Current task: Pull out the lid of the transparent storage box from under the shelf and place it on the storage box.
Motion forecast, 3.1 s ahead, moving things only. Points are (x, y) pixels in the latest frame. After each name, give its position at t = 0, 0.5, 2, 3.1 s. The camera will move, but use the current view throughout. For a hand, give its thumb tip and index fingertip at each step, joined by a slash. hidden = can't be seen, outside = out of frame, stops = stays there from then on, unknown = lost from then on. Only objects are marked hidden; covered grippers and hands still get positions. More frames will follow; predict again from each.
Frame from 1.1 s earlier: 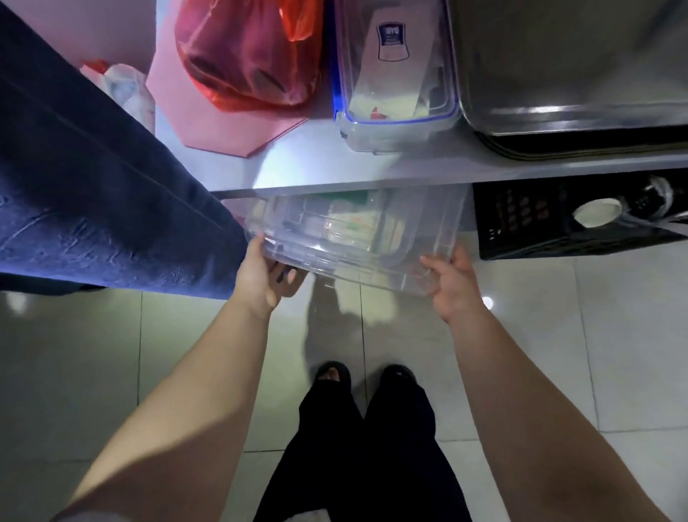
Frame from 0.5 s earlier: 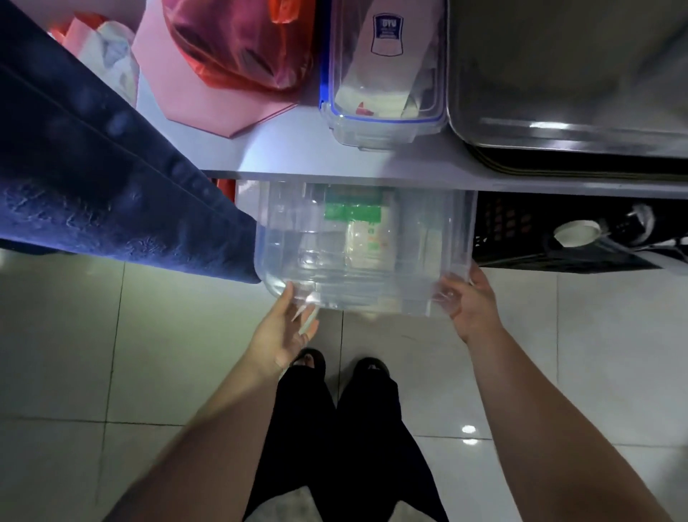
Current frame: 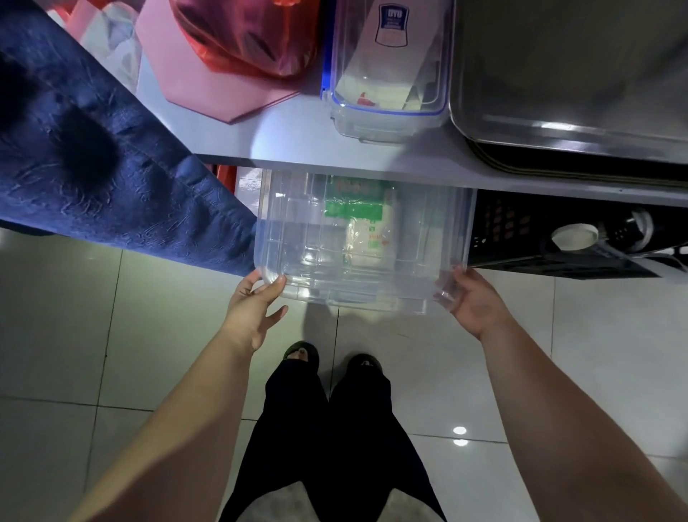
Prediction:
transparent plastic storage box lid: (363, 232) (365, 235) (350, 221) (348, 221)
left hand: (285, 281)/(272, 270) (281, 266)/(258, 250) (257, 248)/(261, 261) (329, 285)/(330, 260)
right hand: (454, 269)/(450, 262) (449, 266)/(468, 247) (431, 278)/(428, 275) (364, 290)/(367, 265)

